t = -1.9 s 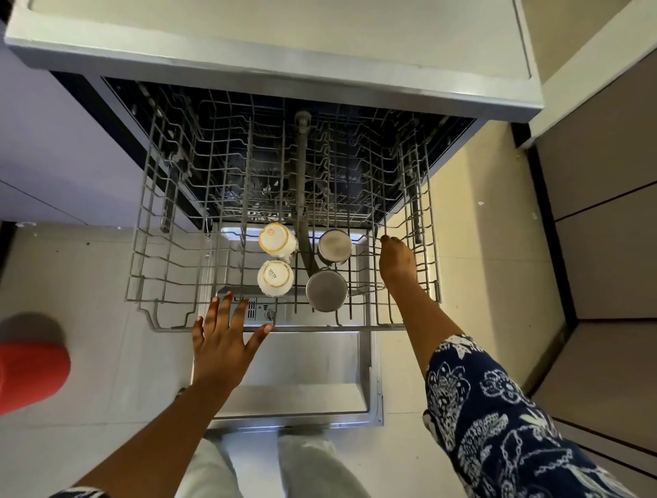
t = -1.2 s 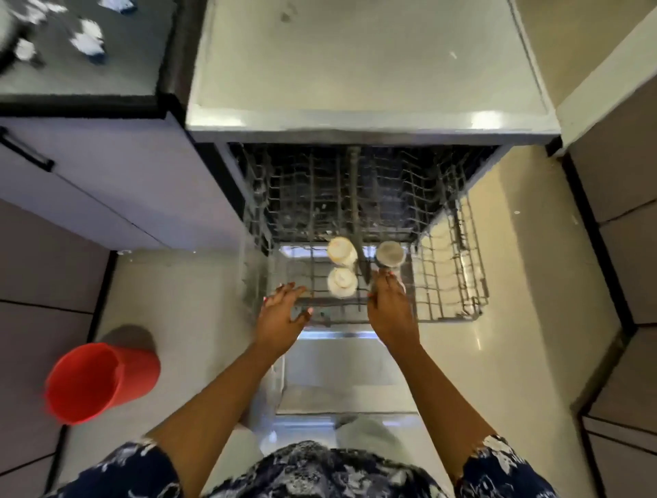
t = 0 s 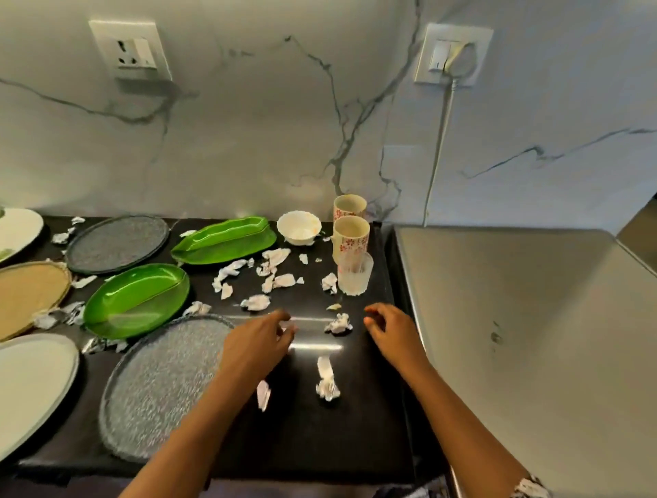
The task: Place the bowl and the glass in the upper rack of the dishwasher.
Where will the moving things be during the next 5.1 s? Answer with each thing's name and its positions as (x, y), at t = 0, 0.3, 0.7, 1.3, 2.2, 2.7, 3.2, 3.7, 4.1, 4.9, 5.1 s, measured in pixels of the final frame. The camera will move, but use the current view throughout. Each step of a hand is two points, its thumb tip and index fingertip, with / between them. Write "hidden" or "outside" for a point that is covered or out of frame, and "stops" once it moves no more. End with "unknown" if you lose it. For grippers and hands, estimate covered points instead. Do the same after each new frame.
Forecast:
clear drinking glass: (354, 273) (355, 267) (355, 262) (358, 262) (426, 435) outside outside outside outside outside outside
white scalloped bowl: (299, 227) (299, 227) (306, 222) (297, 228) (332, 426) outside outside outside outside outside outside
left hand: (295, 320)/(289, 310) (303, 250)/(282, 224) (318, 238)/(285, 205) (310, 246)/(277, 207) (330, 484)/(317, 363) outside outside outside outside outside outside
right hand: (365, 320)/(365, 308) (344, 289)/(372, 257) (339, 283)/(367, 259) (341, 278)/(369, 261) (392, 464)/(445, 413) outside outside outside outside outside outside

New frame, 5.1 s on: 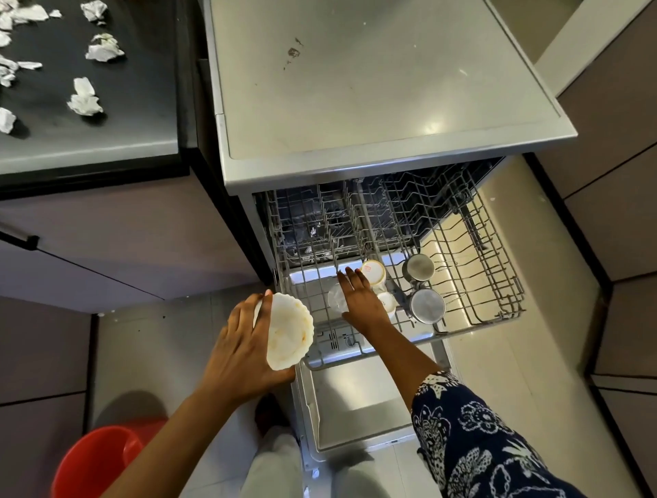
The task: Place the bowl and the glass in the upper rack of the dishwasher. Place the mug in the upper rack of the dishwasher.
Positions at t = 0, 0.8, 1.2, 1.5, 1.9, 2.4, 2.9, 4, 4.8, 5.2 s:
white scalloped bowl: (287, 331) (399, 304) (421, 234) (402, 232) (385, 230) (386, 231) (397, 230) stops
left hand: (297, 369)/(268, 300) (446, 350)/(399, 265) (340, 278)/(297, 251) (322, 287)/(279, 263) (321, 293)/(280, 263) (322, 296)/(280, 265) (255, 263)/(221, 227) outside outside outside
right hand: (344, 309)/(341, 269) (423, 280)/(390, 289) (436, 207)/(427, 227) (396, 219)/(414, 209) (385, 234)/(397, 206) (389, 238)/(398, 206) (339, 242)/(342, 220) outside outside outside

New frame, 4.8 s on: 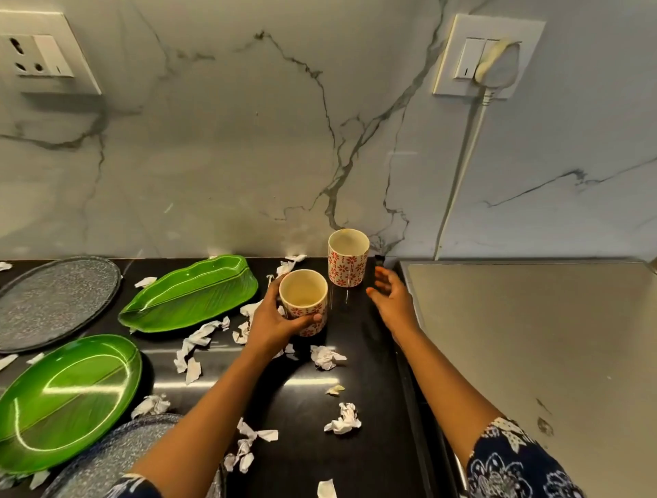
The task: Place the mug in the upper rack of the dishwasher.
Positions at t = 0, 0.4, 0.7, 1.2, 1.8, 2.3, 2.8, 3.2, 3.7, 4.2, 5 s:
red floral mug: (348, 258) (347, 255) (348, 253) (393, 334) outside outside outside outside outside outside outside
red floral mug: (304, 301) (298, 293) (295, 286) (272, 365) outside outside outside outside outside outside outside
left hand: (318, 318)/(292, 276) (317, 312)/(278, 267) (319, 302)/(287, 269) (292, 430)/(257, 341) unknown
right hand: (366, 290)/(375, 268) (330, 277)/(364, 248) (331, 271)/(364, 244) (377, 376)/(412, 324) unknown

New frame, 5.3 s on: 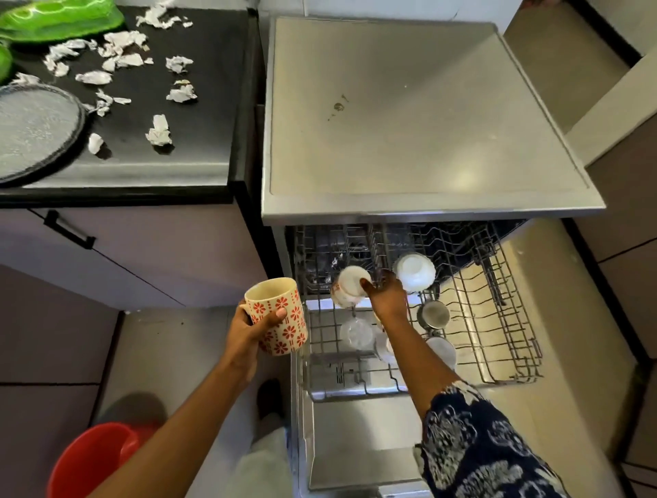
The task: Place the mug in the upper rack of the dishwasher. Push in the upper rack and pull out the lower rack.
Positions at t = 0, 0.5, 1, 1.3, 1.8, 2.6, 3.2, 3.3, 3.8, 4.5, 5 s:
red floral mug: (349, 285) (359, 294) stops
red floral mug: (276, 315) (391, 373) (437, 359) (436, 362) (435, 380) (371, 249) (351, 259) (351, 258) (352, 256) (374, 265) (374, 265)
left hand: (288, 317)/(271, 294) (397, 353)/(357, 332) (325, 366)/(301, 352) (316, 374)/(309, 343) (316, 388)/(309, 349) (309, 314)/(299, 290) (309, 311)/(298, 289) (310, 311)/(298, 288) (306, 311)/(296, 288) (336, 369)/(306, 343) (389, 433)/(369, 397)
right hand: (359, 282)/(377, 276) (408, 386)/(376, 341) (451, 370)/(412, 343) (452, 369)/(418, 349) (454, 382)/(420, 361) (361, 246)/(390, 227) (346, 259)/(358, 229) (342, 255)/(357, 226) (352, 262)/(359, 231) (462, 369)/(470, 343) (464, 412)/(489, 381)

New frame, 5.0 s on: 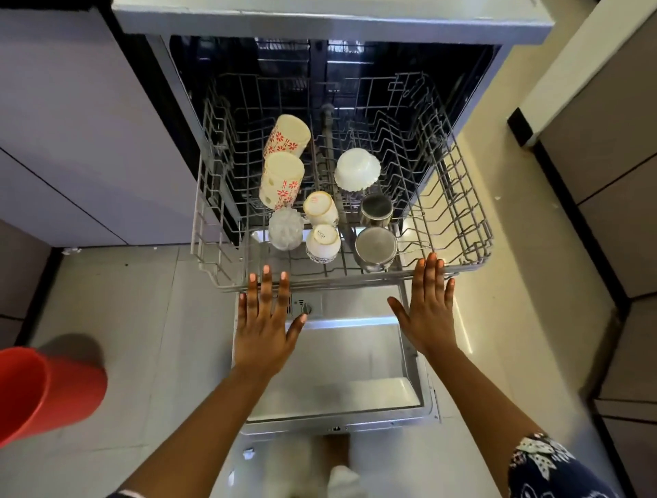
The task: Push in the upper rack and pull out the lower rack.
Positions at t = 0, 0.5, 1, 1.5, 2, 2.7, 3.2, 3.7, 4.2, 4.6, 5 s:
clear drinking glass: (286, 228) (286, 228) (286, 228) (286, 228) (286, 228) (286, 228) (286, 228) (278, 103) (270, 108) (277, 111) (277, 111)
upper dishwasher wire rack: (337, 190) (337, 190) (337, 190) (333, 106) (328, 95) (327, 97) (327, 108) stops
left hand: (302, 317)/(280, 277) (300, 274)/(273, 234) (297, 236)/(279, 193) (295, 197)/(275, 153) (302, 168)/(281, 127) (301, 173)/(283, 124) (286, 161)/(277, 118) (244, 152)/(228, 112) (242, 154)/(229, 113) (268, 170)/(247, 133) (300, 213)/(293, 185)
right hand: (393, 296)/(423, 260) (386, 263)/(412, 227) (389, 224)/(397, 186) (380, 200)/(382, 153) (375, 175)/(378, 125) (380, 180)/(380, 124) (357, 147)/(364, 113) (290, 118)/(291, 103) (287, 119)/(269, 93) (327, 160)/(319, 135) (357, 216)/(360, 188)

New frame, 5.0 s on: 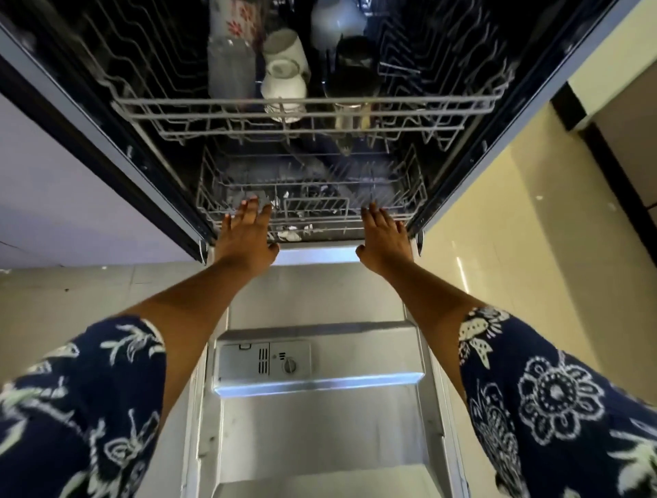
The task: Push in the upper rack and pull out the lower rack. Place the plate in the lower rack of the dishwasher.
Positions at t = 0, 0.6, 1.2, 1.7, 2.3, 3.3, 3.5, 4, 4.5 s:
lower dishwasher wire rack: (311, 193) (313, 188) (316, 235) (320, 310) (319, 287) (319, 287) hidden hidden hidden
left hand: (276, 241)/(266, 199) (293, 244)/(278, 211) (283, 375)/(274, 323) outside/(267, 470) outside/(255, 466) unknown
right hand: (362, 244)/(367, 202) (356, 244)/(358, 209) (366, 356)/(364, 318) outside/(379, 446) outside/(384, 449) unknown

